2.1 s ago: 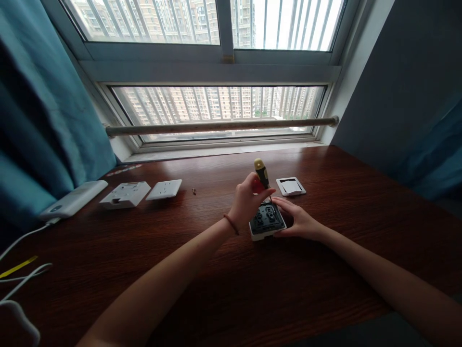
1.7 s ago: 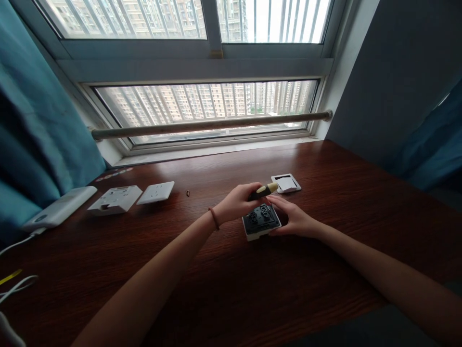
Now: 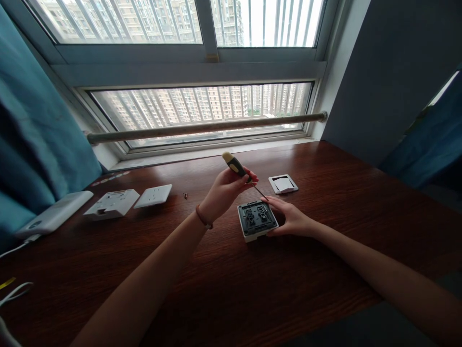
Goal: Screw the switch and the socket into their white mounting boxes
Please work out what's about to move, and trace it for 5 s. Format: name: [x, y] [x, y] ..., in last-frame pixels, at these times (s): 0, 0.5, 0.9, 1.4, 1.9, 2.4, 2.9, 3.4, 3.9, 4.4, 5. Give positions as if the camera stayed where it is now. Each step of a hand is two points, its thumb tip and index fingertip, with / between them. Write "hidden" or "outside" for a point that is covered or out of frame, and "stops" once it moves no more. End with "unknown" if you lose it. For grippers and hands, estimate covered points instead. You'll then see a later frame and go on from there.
yellow and black screwdriver: [239, 170] [249, 177] [255, 183] [256, 182] [252, 182] [265, 176] [260, 177] [257, 176] stops
left hand: [252, 179]/[250, 173] [262, 189]/[260, 185] [270, 197]/[257, 190] [270, 199]/[261, 191] [268, 190]/[262, 179] [275, 194]/[272, 185] [275, 187]/[270, 175] [267, 188]/[266, 175] [269, 187]/[265, 171] [269, 186]/[258, 167] [265, 190]/[262, 165]

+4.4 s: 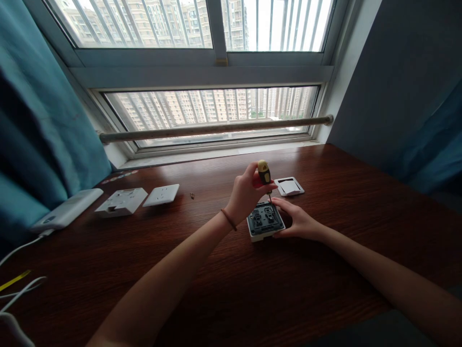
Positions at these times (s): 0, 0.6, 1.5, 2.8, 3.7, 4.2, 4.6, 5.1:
yellow and black screwdriver: [265, 177] [264, 179] [263, 180] [268, 181] [260, 188] [286, 218] [315, 229] [306, 225]
switch in white mounting box: [266, 221] [265, 222] [266, 222] [265, 222] [264, 223] [276, 223] stops
left hand: [278, 188]/[267, 169] [275, 192]/[272, 167] [277, 192]/[269, 167] [276, 188]/[280, 160] [283, 194]/[258, 196] [285, 204]/[282, 204] [297, 246]/[314, 241] [254, 235]/[248, 199]
right hand: [277, 237]/[269, 200] [277, 238]/[269, 201] [277, 238]/[269, 201] [277, 237]/[268, 200] [276, 237]/[269, 203] [288, 218]/[278, 194] [291, 202]/[293, 215] [292, 205]/[287, 209]

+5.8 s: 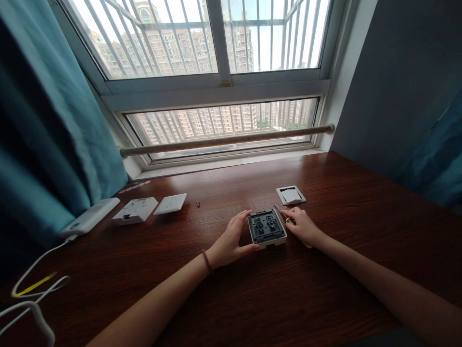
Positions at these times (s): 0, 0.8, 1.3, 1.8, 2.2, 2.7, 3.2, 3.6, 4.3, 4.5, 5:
white switch rocker: [288, 196] [288, 196] [288, 196] [288, 196] [287, 195] [287, 195] [272, 202] [263, 222] [260, 224] stops
right hand: [288, 222]/[280, 212] [284, 219]/[281, 211] [289, 195]/[286, 178] [288, 204]/[285, 184] [289, 203]/[285, 184] [289, 202]/[286, 184] [276, 212]/[275, 184] [266, 237]/[261, 202] [265, 225]/[263, 206] [264, 224]/[262, 209] [264, 224]/[263, 212]

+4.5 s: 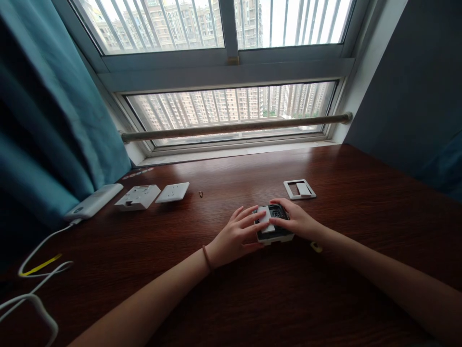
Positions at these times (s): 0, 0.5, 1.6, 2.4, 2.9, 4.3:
white switch rocker: [303, 189] [303, 189] [304, 188] [303, 187] [276, 217] [273, 216]
right hand: [270, 220]/[268, 203] [270, 219]/[269, 206] [303, 193]/[300, 178] [302, 195]/[301, 175] [278, 234]/[270, 195] [277, 226]/[266, 204]

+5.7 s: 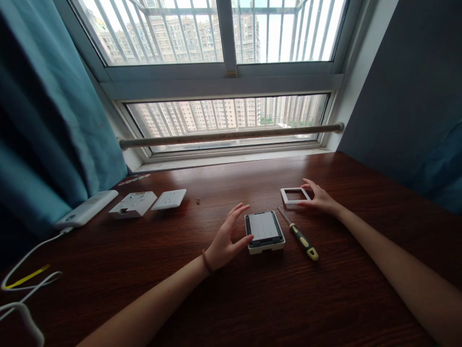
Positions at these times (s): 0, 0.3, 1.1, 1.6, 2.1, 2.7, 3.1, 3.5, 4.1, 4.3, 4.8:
white square switch frame: [296, 197] [276, 200] [261, 221] [262, 227] stops
left hand: [252, 236]/[249, 207] [252, 237]/[244, 204] [250, 243]/[246, 209] [252, 250]/[249, 212] [254, 252]/[249, 213] stops
right hand: [299, 203]/[302, 179] [282, 213]/[286, 180] [282, 236]/[272, 195] [283, 244]/[269, 200] [284, 245]/[268, 201] [285, 245]/[269, 203] [286, 245]/[269, 204] [286, 246]/[269, 205] [284, 244]/[268, 206] stops

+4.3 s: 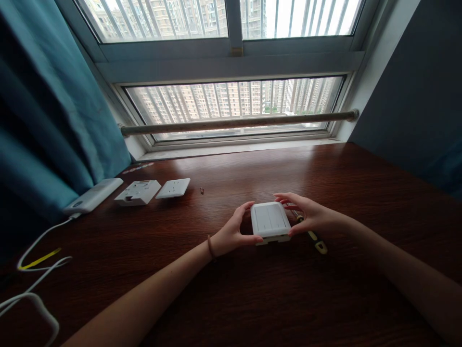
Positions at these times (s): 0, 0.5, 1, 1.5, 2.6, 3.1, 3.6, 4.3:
switch in white mounting box: [271, 227] [271, 226] [271, 226] [270, 222] [357, 171] [356, 171] stops
white switch rocker: [265, 220] [265, 219] [264, 220] [263, 217] [352, 167] stops
white switch rocker: [276, 218] [276, 217] [277, 218] [275, 215] [363, 167] stops
white square switch frame: [271, 220] [270, 219] [271, 220] [269, 217] [358, 167] stops
left hand: [261, 242]/[256, 204] [262, 242]/[257, 203] [262, 249]/[252, 198] [261, 244]/[248, 195] [257, 223]/[246, 193] [256, 222]/[245, 193] [258, 225]/[248, 195] [256, 222]/[250, 197]
right hand: [291, 236]/[275, 197] [290, 237]/[274, 200] [292, 243]/[275, 194] [285, 239]/[276, 188] [369, 171]/[368, 159] [373, 176]/[364, 159] [371, 183]/[371, 176] [340, 172]/[386, 163]

